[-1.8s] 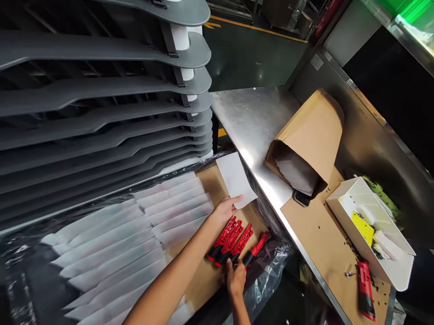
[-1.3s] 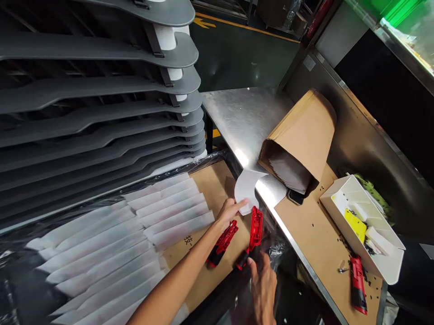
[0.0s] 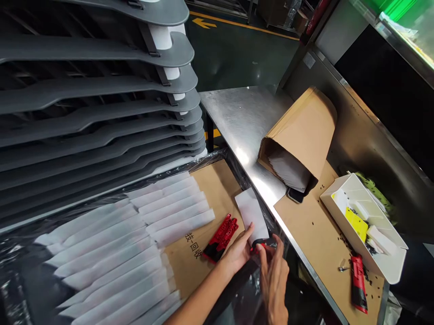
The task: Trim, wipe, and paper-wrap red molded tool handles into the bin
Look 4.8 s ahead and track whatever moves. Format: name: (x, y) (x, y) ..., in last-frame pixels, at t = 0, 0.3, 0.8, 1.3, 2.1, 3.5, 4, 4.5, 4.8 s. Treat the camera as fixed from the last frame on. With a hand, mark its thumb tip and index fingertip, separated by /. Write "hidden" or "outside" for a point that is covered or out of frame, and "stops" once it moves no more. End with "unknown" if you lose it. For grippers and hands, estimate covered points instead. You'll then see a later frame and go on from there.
red and black tool handle: (257, 237) (256, 243) (255, 253) hidden hidden hidden hidden hidden hidden
red and black tool handle: (224, 239) (224, 239) (224, 239) (224, 239) (224, 239) (224, 239) (237, 242) (253, 245) (254, 250)
white paper sleeve: (252, 215) (253, 222) (258, 243) (219, 240) hidden (186, 238) stops
white paper sleeve: hidden hidden hidden hidden hidden (217, 183) (229, 188) (242, 194) (246, 199)
left hand: (256, 221)/(260, 228) (254, 226)/(260, 236) (253, 232)/(261, 244) (226, 243)/(222, 239) unknown
right hand: (263, 244)/(271, 236) (268, 238)/(265, 242) (269, 246)/(268, 255) (263, 256)/(263, 253) (259, 238)/(257, 237) (225, 246)/(229, 254) unknown

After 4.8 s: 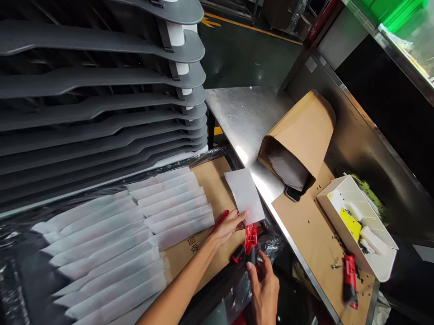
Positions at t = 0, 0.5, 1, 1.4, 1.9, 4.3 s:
red and black tool handle: (252, 242) (254, 239) (247, 240) (241, 246) hidden hidden
white paper sleeve: (245, 195) (251, 215) (248, 223) (251, 234) (240, 243) (186, 243)
left hand: (251, 212)/(250, 210) (256, 235)/(256, 233) (252, 235)/(252, 238) (249, 237)/(257, 250) (238, 246)/(236, 245) (226, 225)/(233, 222)
right hand: (251, 261)/(256, 252) (261, 249)/(269, 247) (264, 246)/(267, 243) (266, 244)/(263, 248) (264, 261)/(267, 247) (276, 149)/(275, 153)

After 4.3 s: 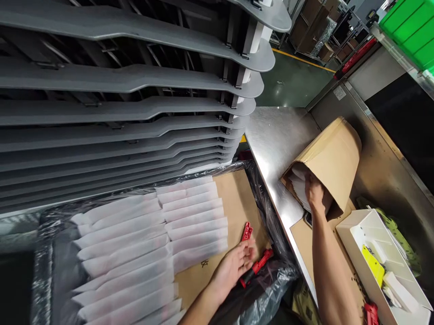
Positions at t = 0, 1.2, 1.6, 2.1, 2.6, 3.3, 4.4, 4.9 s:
red and black tool handle: (245, 237) (268, 252) (265, 258) (277, 258) (277, 264) hidden hidden hidden
white paper sleeve: hidden (242, 201) (251, 205) (272, 229) (270, 239) (274, 260) (203, 265) (202, 265)
left hand: (246, 244)/(252, 242) (252, 211)/(248, 215) (261, 220)/(257, 221) (273, 250)/(269, 245) (273, 250)/(269, 252) (264, 248)/(277, 271) (210, 259)/(212, 259) (214, 279)/(210, 281)
right hand: (304, 173)/(300, 175) (263, 277)/(269, 271) (261, 280)/(266, 274) (271, 268)/(281, 262) (270, 268)/(283, 262) (288, 270)/(279, 274) (276, 281)/(273, 271) (306, 189)/(302, 188)

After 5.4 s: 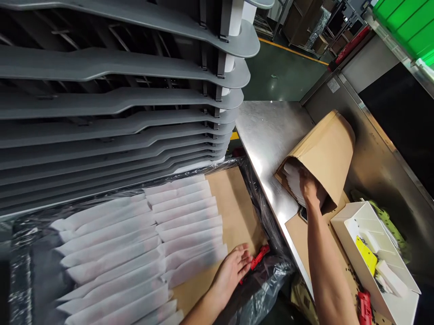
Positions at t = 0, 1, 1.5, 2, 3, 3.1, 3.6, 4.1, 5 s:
red and black tool handle: (256, 260) (254, 263) (244, 237) (247, 238) (262, 260) (264, 258) (258, 257) (259, 263) hidden
white paper sleeve: hidden (236, 209) (233, 210) (234, 209) (259, 223) (259, 226) (257, 226) (257, 239) (258, 264)
left hand: (243, 251)/(247, 246) (238, 217)/(237, 211) (231, 215)/(232, 209) (235, 210)/(234, 209) (265, 240)/(262, 239) (266, 244)/(263, 246) (254, 235)/(263, 243) unknown

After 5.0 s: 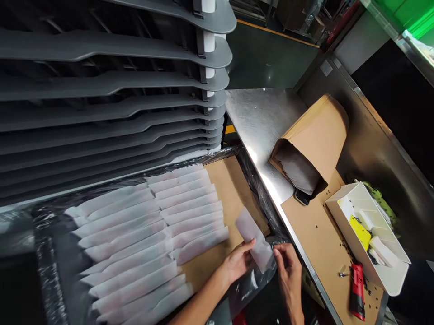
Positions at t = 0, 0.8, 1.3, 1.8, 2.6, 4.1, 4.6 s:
red and black tool handle: (358, 291) (358, 291) (358, 291) (358, 291) (411, 320) (403, 287) (395, 292)
white paper sleeve: (254, 240) (204, 255) (202, 252) hidden hidden hidden hidden
left hand: (257, 241)/(255, 243) (206, 252)/(208, 252) (194, 247)/(200, 249) (247, 285)/(251, 263) outside outside outside
right hand: (276, 251)/(273, 253) (268, 261)/(263, 261) (276, 282)/(271, 280) (364, 311)/(366, 310) outside outside outside/(432, 322)

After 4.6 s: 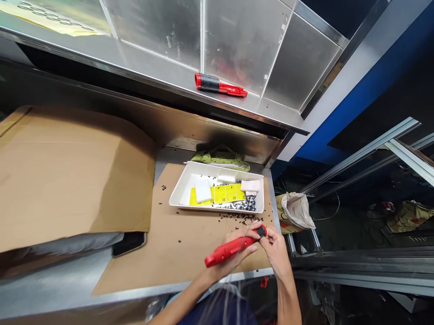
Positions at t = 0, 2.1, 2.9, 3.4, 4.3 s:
red and black tool handle: (236, 246) hidden (224, 223) (238, 235) (245, 245)
metal nail clipper: (236, 240) (236, 240) (242, 242) (269, 255) (254, 286)
right hand: (258, 234)/(256, 240) (250, 239)/(247, 240) (242, 236)/(241, 237) (270, 265)/(276, 254) (243, 304)/(260, 299)

